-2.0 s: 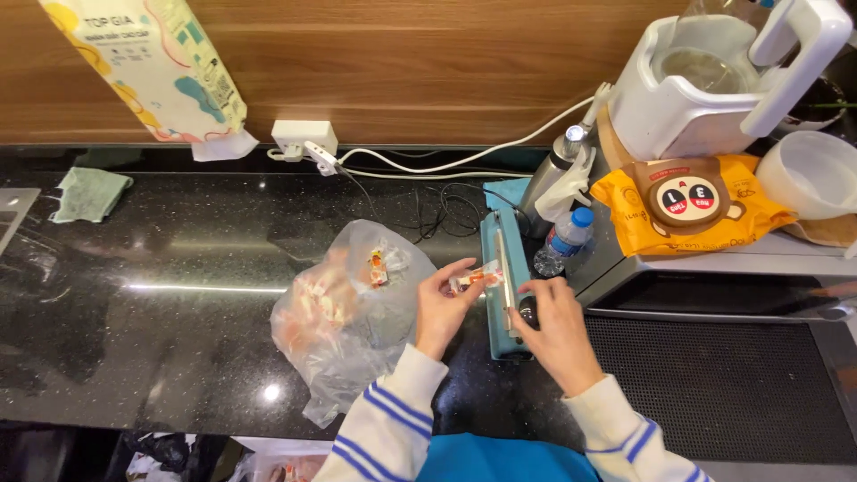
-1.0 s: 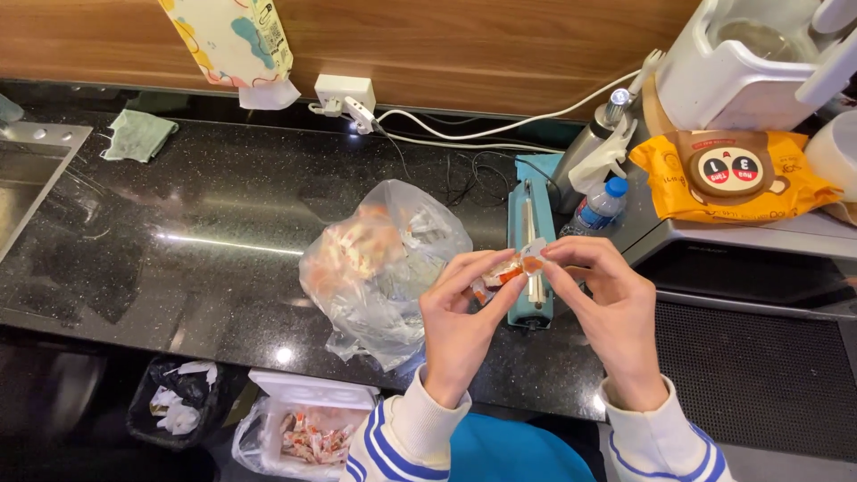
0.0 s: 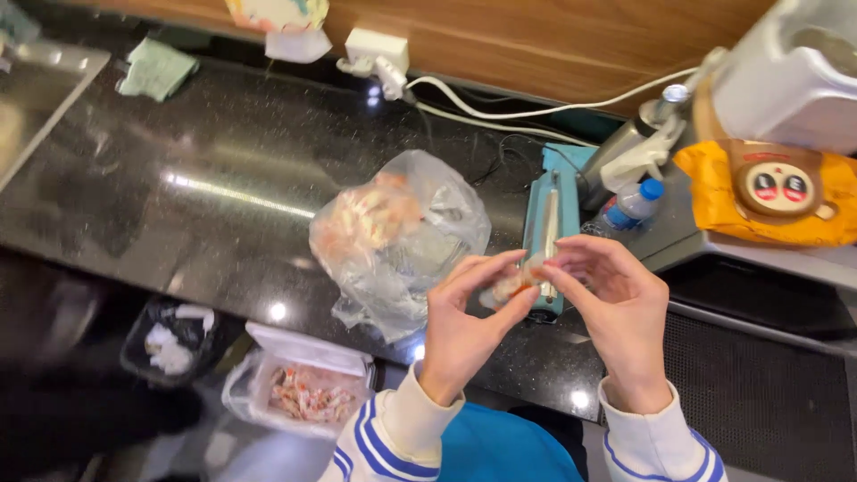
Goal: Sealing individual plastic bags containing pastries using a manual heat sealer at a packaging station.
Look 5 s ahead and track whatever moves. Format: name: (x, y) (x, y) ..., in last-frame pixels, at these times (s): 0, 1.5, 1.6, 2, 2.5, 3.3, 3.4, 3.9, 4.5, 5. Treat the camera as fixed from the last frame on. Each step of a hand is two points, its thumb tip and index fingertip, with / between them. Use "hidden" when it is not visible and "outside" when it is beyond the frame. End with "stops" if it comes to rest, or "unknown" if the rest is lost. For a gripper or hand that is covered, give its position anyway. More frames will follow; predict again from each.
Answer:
small wrapped pastry packet: hidden hidden hidden hidden hidden (478, 312) (497, 318) (529, 333) (515, 328) (533, 332)
left hand: (540, 293)/(522, 249) (445, 258)/(444, 258) (448, 251)/(442, 239) (424, 220)/(431, 209) (430, 221)/(414, 212) (480, 290)/(475, 279) (510, 303)/(492, 278) (545, 325)/(529, 307) (525, 307)/(510, 291) (543, 328)/(535, 312)
right hand: (540, 274)/(560, 236) (516, 297)/(504, 296) (535, 300)/(524, 296) (619, 325)/(608, 315) (571, 295)/(560, 285) (489, 301)/(482, 289) (510, 302)/(502, 292) (541, 311)/(550, 279) (529, 309)/(524, 305) (541, 309)/(539, 306)

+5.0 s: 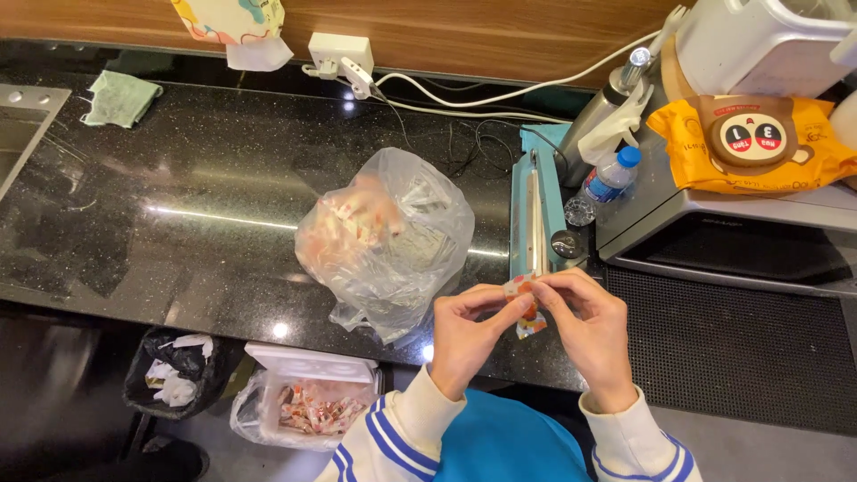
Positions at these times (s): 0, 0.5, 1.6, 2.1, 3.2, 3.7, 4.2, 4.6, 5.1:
small wrapped pastry packet: (526, 307) (533, 323) (523, 297) (504, 274) (508, 218) (517, 217) stops
left hand: (536, 301)/(526, 287) (540, 314)/(535, 302) (531, 289)/(526, 274) (519, 268)/(515, 261) (511, 213)/(489, 198) (527, 213)/(508, 200) stops
right hand: (532, 283)/(529, 280) (528, 296)/(529, 290) (508, 266)/(509, 260) (510, 247)/(509, 249) (547, 244)/(558, 240) (544, 251)/(552, 248) (540, 254)/(549, 252) stops

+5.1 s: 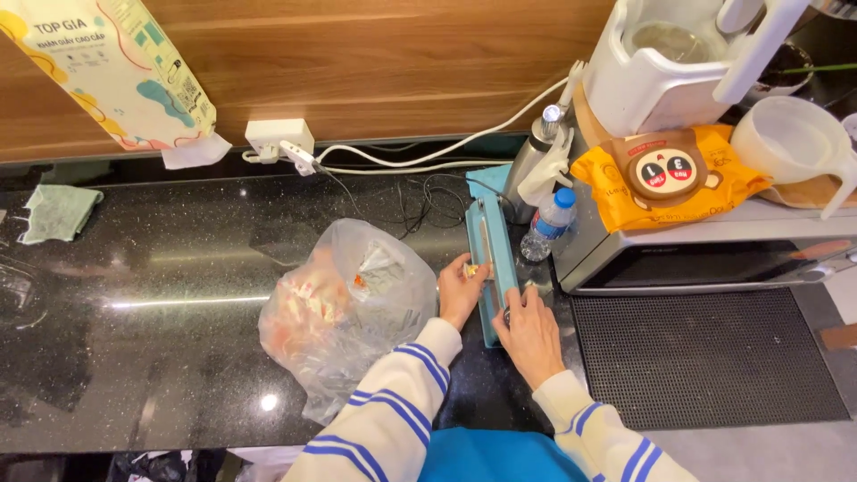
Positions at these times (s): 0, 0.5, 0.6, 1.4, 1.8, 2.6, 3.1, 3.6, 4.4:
small wrapped pastry packet: (477, 270) (478, 272) (478, 272) (478, 272) (462, 257) (493, 265) (510, 258) (514, 254) (515, 251)
left hand: (486, 266)/(468, 257) (475, 266)/(466, 258) (476, 266)/(466, 258) (478, 267)/(467, 261) (453, 256)/(441, 244) (480, 268)/(463, 240) (497, 262)/(481, 234) (502, 259)/(484, 230) (502, 255)/(489, 231)
right hand: (503, 313)/(511, 312) (503, 311)/(511, 310) (503, 311)/(510, 310) (502, 313)/(510, 311) (498, 301)/(515, 281) (522, 292)/(534, 244) (532, 291)/(550, 238) (548, 277)/(552, 240) (552, 266)/(553, 249)

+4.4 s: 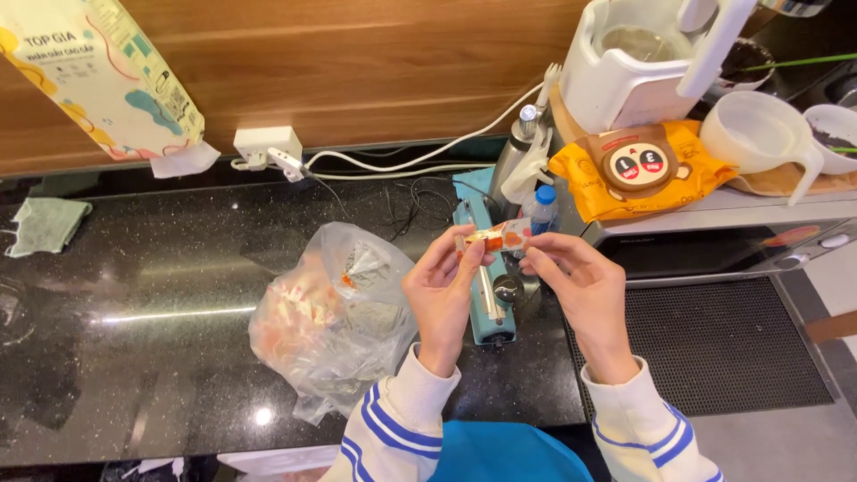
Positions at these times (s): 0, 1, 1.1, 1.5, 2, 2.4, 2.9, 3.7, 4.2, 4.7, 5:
small wrapped pastry packet: (494, 240) (400, 341) (386, 378) outside outside hidden hidden hidden hidden hidden hidden
small wrapped pastry packet: hidden hidden hidden hidden hidden hidden hidden hidden hidden (381, 305) (373, 335)
large clear plastic bag of pastries: (335, 319) (335, 319) (335, 319) (335, 319) (335, 319) (335, 319) (334, 317) (343, 305) (348, 305) (344, 310) (338, 313)
left hand: (482, 244)/(469, 222) (408, 344)/(398, 331) (389, 368)/(385, 362) (353, 471)/(353, 479) outside (264, 459)/(263, 455) (310, 379)/(274, 368) (261, 406)/(256, 389) (264, 396)/(258, 379) (254, 412)/(244, 393) (305, 378)/(295, 360)
right hand: (531, 253)/(531, 237) (408, 331)/(403, 301) (396, 355)/(386, 334) (367, 431)/(355, 417) (368, 440)/(360, 428) (366, 386)/(356, 386) (369, 296)/(357, 271) (364, 313)/(366, 299) (364, 299)/(368, 289) (368, 288)/(386, 290) (387, 330)/(385, 321)

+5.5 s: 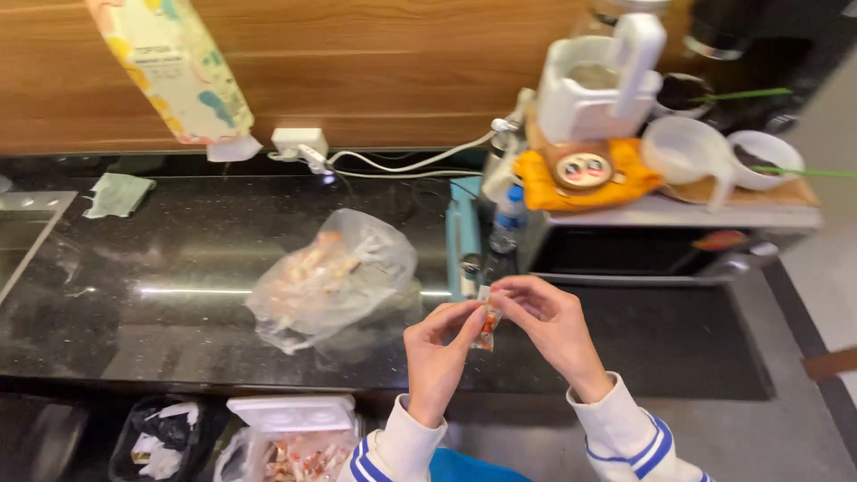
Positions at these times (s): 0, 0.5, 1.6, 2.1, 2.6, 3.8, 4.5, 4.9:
small wrapped pastry packet: (485, 321) (627, 472) (432, 433) (393, 371) (428, 271) (450, 255) stops
left hand: (492, 318)/(486, 306) (644, 460)/(625, 440) (441, 423)/(440, 431) (400, 353)/(407, 356) (434, 274)/(434, 261) (451, 252)/(444, 245) stops
right hand: (493, 303)/(491, 289) (646, 427)/(635, 434) (432, 418)/(433, 423) (392, 342)/(387, 350) (444, 256)/(446, 252) (465, 270)/(464, 267) (466, 277)/(465, 274) (465, 277)/(464, 276)

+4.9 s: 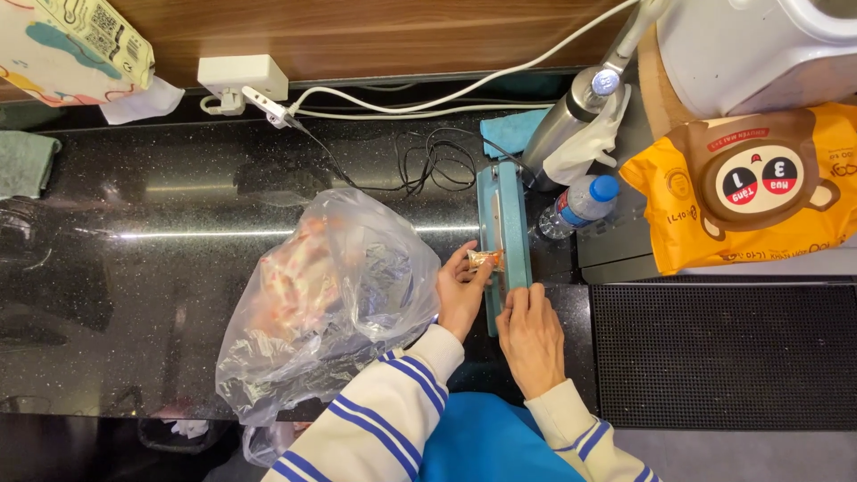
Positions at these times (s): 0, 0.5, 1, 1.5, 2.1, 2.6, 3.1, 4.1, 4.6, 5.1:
small wrapped pastry packet: (485, 260) (486, 259) (488, 260) (486, 260) (459, 251) (445, 292) (468, 327) (485, 267) stops
teal heat sealer with lever arm: (509, 244) (509, 245) (509, 244) (508, 244) (508, 255) (504, 292) (504, 292) (512, 256) stops
left hand: (491, 260)/(478, 240) (475, 254)/(470, 243) (466, 254)/(469, 242) (480, 257)/(470, 242) (446, 257)/(434, 232) (422, 302)/(406, 259) (449, 352)/(424, 301) (478, 267)/(471, 257) (489, 265)/(482, 253) (490, 266)/(483, 254)
right hand: (513, 308)/(512, 312) (512, 308)/(512, 313) (512, 308)/(512, 312) (512, 307)/(512, 313) (500, 310)/(516, 283) (501, 318)/(502, 275) (497, 336)/(504, 311) (513, 316)/(527, 302) (512, 316)/(522, 308) (511, 317)/(521, 309)

